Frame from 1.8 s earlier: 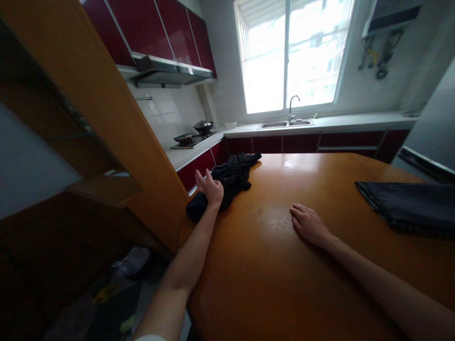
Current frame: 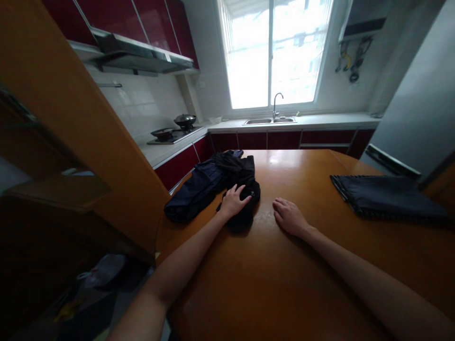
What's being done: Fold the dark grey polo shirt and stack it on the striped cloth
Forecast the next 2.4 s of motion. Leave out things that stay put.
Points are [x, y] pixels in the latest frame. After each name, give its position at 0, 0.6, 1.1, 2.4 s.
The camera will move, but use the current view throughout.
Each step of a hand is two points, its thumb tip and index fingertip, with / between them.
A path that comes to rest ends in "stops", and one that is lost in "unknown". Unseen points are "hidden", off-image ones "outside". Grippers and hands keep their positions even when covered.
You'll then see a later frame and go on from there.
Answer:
dark grey polo shirt: [242, 189] [255, 195] [256, 199] [253, 187]
left hand: [250, 196]/[245, 186] [269, 213]/[271, 206] [237, 182]/[240, 181] [249, 191]/[253, 185]
right hand: [275, 212]/[271, 205] [278, 209]/[273, 197] [286, 205]/[278, 202] [272, 216]/[267, 217]

